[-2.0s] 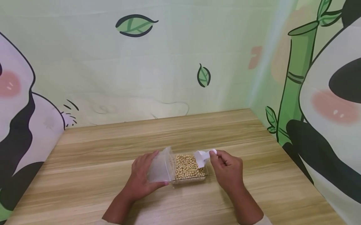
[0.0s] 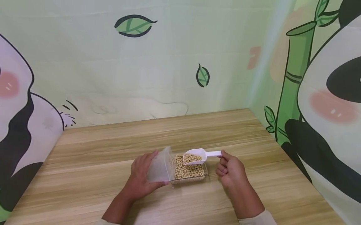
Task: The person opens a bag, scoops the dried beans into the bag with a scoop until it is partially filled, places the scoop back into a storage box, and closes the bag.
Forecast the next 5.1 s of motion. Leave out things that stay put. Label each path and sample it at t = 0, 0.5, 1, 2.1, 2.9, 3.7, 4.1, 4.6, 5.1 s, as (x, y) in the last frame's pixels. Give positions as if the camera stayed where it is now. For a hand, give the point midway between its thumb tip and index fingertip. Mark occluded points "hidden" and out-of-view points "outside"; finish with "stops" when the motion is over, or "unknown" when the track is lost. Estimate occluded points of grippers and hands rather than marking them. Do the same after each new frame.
white plastic scoop: (201, 156) (197, 154) (190, 157) (194, 155) (204, 156) (200, 159) (200, 160) (200, 159) (199, 155)
right hand: (216, 150) (213, 149) (207, 150) (210, 148) (208, 148) (210, 150) (211, 151) (213, 152) (213, 149)

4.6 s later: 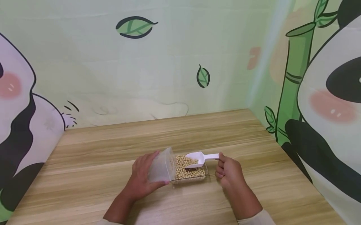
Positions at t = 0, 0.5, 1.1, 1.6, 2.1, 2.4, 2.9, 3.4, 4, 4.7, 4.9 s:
white plastic scoop: (200, 159) (200, 155) (188, 157) (186, 158) (200, 153) (205, 153) (202, 157) (201, 160) (200, 160) (197, 156) (192, 156)
right hand: (213, 152) (214, 150) (204, 151) (201, 154) (213, 146) (211, 146) (207, 151) (210, 151) (212, 153) (212, 149) (209, 150)

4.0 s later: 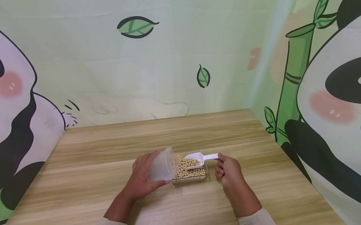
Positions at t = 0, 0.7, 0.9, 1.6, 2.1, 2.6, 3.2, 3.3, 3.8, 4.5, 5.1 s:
white plastic scoop: (200, 159) (197, 155) (192, 155) (186, 158) (192, 154) (206, 155) (202, 157) (202, 159) (201, 161) (199, 159) (193, 154)
right hand: (212, 152) (212, 149) (209, 149) (200, 152) (207, 148) (212, 145) (207, 150) (208, 150) (211, 152) (212, 152) (209, 149)

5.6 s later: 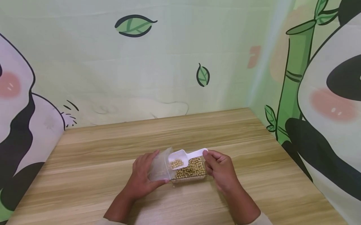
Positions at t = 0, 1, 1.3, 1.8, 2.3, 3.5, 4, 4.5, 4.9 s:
white plastic scoop: (185, 158) (207, 152) (203, 157) (200, 159) (200, 161) (192, 155) (185, 158) (192, 154) (203, 151)
right hand: (200, 152) (215, 143) (208, 148) (208, 150) (212, 152) (208, 149) (201, 153) (207, 148) (216, 144)

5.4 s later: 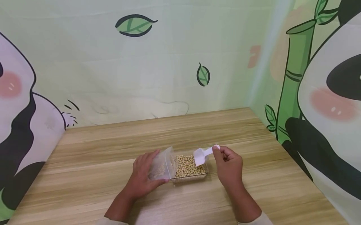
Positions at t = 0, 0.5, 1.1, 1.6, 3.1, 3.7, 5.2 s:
white plastic scoop: (204, 154) (201, 159) (200, 161) (199, 160) (185, 155) (192, 152) (200, 160)
right hand: (209, 147) (208, 150) (212, 151) (213, 152) (206, 154) (207, 148) (209, 149)

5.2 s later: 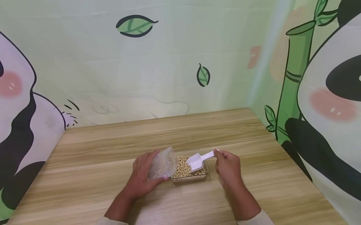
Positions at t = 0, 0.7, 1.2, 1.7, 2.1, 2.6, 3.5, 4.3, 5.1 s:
white plastic scoop: (200, 161) (197, 161) (196, 160) (198, 156) (193, 155) (186, 154) (199, 151) (196, 161) (202, 162)
right hand: (209, 150) (211, 153) (212, 152) (214, 149) (209, 148) (207, 153) (210, 148) (194, 162) (209, 153)

